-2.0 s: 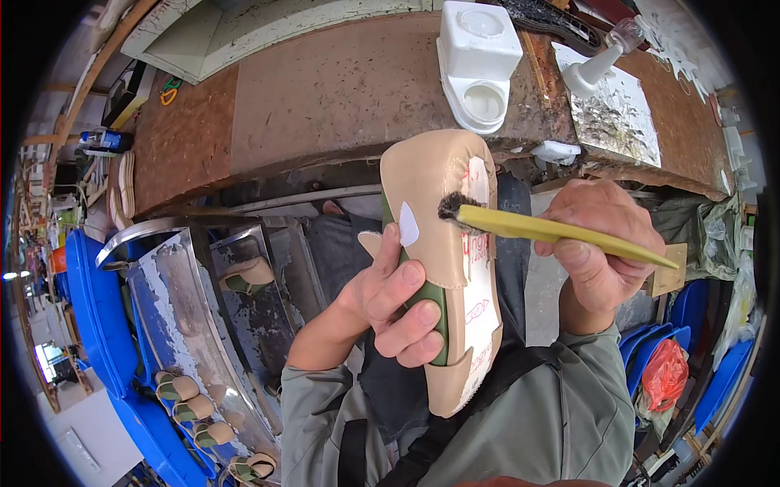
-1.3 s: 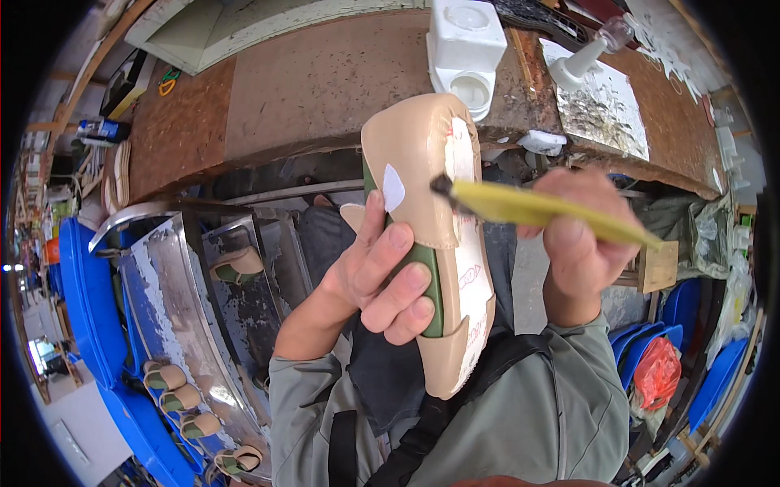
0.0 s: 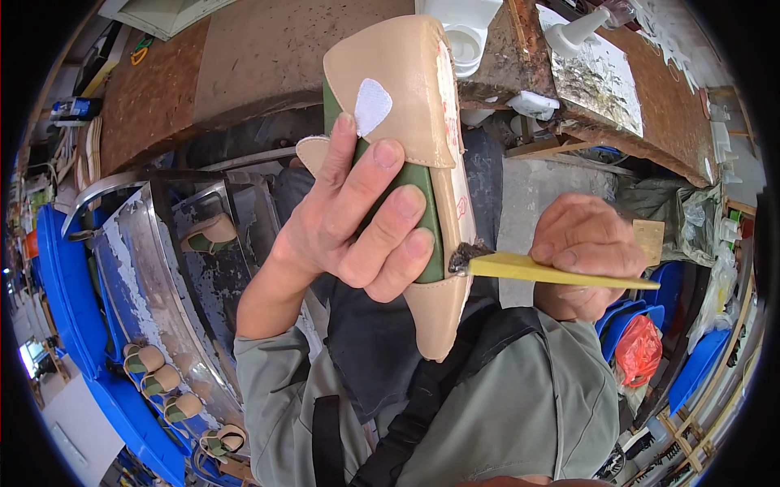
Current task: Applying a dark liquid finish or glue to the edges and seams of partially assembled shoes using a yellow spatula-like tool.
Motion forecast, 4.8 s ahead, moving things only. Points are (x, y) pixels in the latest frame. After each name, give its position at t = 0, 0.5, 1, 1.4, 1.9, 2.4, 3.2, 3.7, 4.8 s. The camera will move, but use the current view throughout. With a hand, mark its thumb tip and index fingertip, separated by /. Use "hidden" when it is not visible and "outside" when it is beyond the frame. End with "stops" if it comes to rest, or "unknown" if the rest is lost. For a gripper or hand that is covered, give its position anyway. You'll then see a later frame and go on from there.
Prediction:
beige sandal on green last: (412, 185) (403, 182) (402, 186) (397, 160) (348, 112) (372, 94) (365, 121) (376, 136) (422, 204)
yellow glue brush: (551, 272) (557, 240) (578, 215) (515, 112) (486, 59) (503, 69) (499, 162) (527, 199) (547, 262)
left hand: (416, 201)/(421, 226) (406, 200)/(411, 238) (409, 185)/(394, 240) (402, 146)/(340, 171) (377, 107)/(325, 74) (390, 105)/(343, 70) (379, 124)/(338, 111) (380, 120)/(339, 99) (431, 209)/(407, 121)
right hand: (554, 287)/(560, 262) (570, 270)/(568, 234) (567, 230)/(572, 198) (514, 106)/(508, 95) (477, 58)/(476, 55) (509, 56)/(500, 55) (494, 176)/(494, 145) (535, 237)/(532, 203) (554, 286)/(552, 243)

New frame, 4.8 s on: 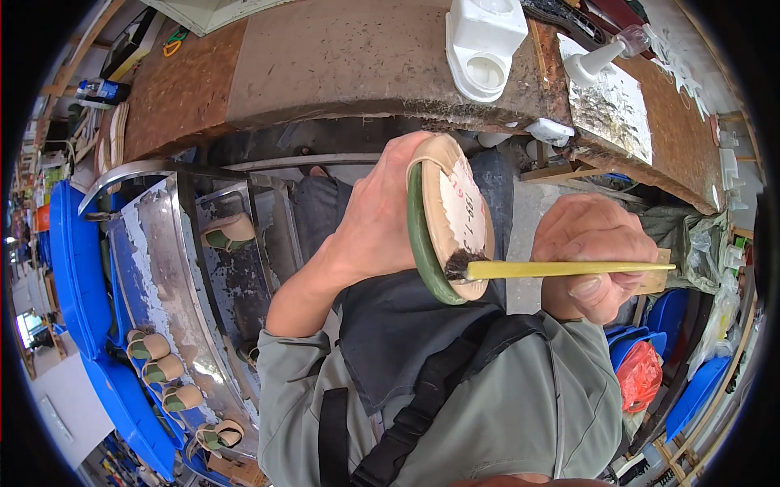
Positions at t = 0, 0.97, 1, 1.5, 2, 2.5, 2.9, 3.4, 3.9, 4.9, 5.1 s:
beige sandal on green last: (448, 217) (473, 223) (474, 220) (413, 160) (405, 150) (441, 175) (440, 163) (341, 136) (399, 141) (440, 164) (436, 169)
yellow glue brush: (558, 268) (591, 265) (593, 262) (579, 243) (562, 208) (560, 240) (572, 184) (518, 85) (515, 86) (550, 122) (553, 163)
left hand: (456, 222)/(441, 141) (468, 305)/(496, 227) (472, 304)/(496, 220) (414, 142)/(376, 98) (400, 129)/(365, 96) (464, 229)/(450, 151) (469, 240)/(479, 177) (278, 119)/(342, 87) (384, 131)/(400, 116) (441, 212)/(437, 126) (437, 216)/(436, 130)
right hand: (563, 289)/(563, 252) (588, 292)/(588, 259) (593, 289)/(592, 257) (582, 266)/(583, 233) (572, 237)/(570, 221) (587, 280)/(581, 257) (597, 204)/(589, 197) (512, 83)/(509, 81) (512, 83)/(509, 84) (552, 146)/(555, 112) (558, 187)/(561, 152)

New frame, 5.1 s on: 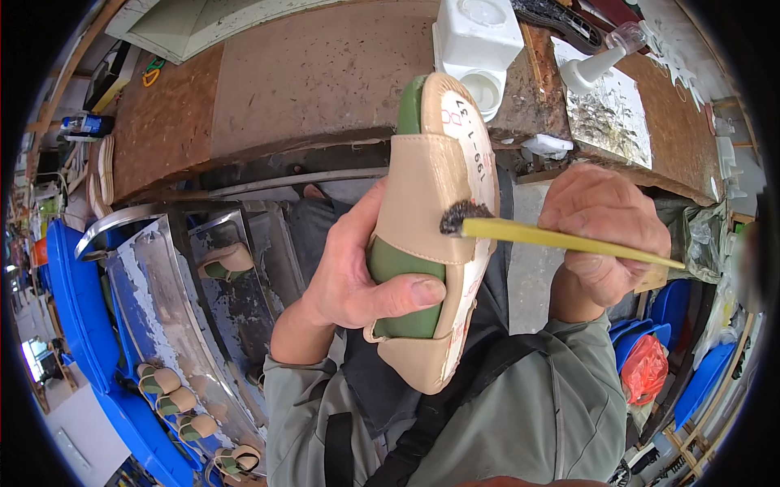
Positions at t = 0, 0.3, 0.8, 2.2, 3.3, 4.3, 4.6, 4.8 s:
beige sandal on green last: (433, 234) (436, 252) (434, 272) (437, 262) (420, 244) (393, 216) (365, 196) (364, 174)
yellow glue brush: (558, 239) (574, 192) (557, 275) (585, 299) (553, 192) (535, 294) (549, 117) (520, 106)
left hand: (435, 292)/(431, 181) (438, 297)/(439, 189) (420, 274)/(435, 188) (449, 305)/(424, 187) (415, 278)/(403, 179) (343, 204)/(358, 143) (305, 177)/(351, 134) (314, 151)/(344, 128)
right hand: (561, 266)/(569, 226) (590, 220)/(578, 181) (557, 303)/(562, 262) (601, 304)/(598, 272) (580, 203)/(555, 171) (538, 309)/(538, 286) (555, 115)/(545, 115) (511, 102)/(508, 101)

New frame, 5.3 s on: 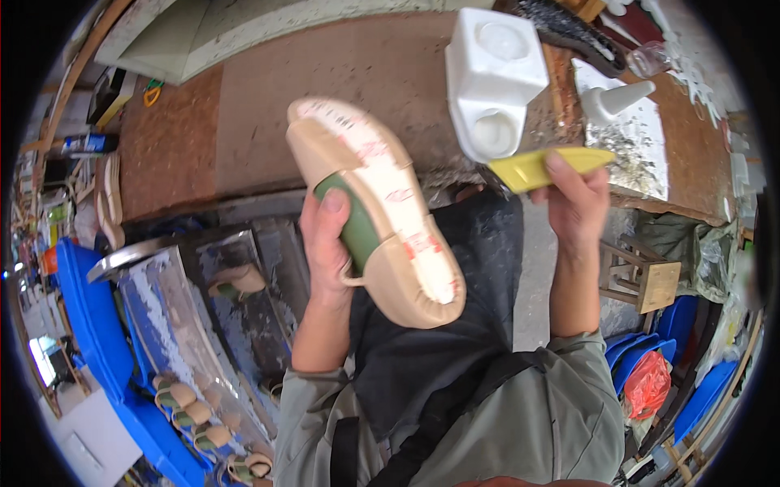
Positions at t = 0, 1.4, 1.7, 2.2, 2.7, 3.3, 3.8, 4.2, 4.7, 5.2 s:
beige sandal on green last: (375, 213) (408, 340) (423, 338) (434, 378) (405, 336) (355, 342) (319, 370) (322, 366) (356, 323) (332, 339)
yellow glue brush: (546, 168) (491, 450) (496, 447) (509, 438) (498, 440) (491, 456) (468, 463) (455, 448) (480, 460) (482, 431)
left hand: (332, 191)/(356, 155) (362, 294)/(418, 270) (405, 290)/(454, 285) (449, 340)/(492, 336) (360, 292)/(418, 271) (283, 322)/(321, 262) (247, 377)/(253, 300) (246, 380)/(253, 289) (277, 290)/(327, 248) (271, 362)/(296, 252)
right hand: (548, 160)/(540, 157) (493, 460)/(493, 445) (498, 456)/(493, 439) (515, 448)/(499, 438) (491, 462)/(487, 431) (492, 460)/(486, 447) (483, 471)/(477, 455) (472, 475)/(465, 447) (494, 462)/(494, 461) (484, 437)/(477, 419)

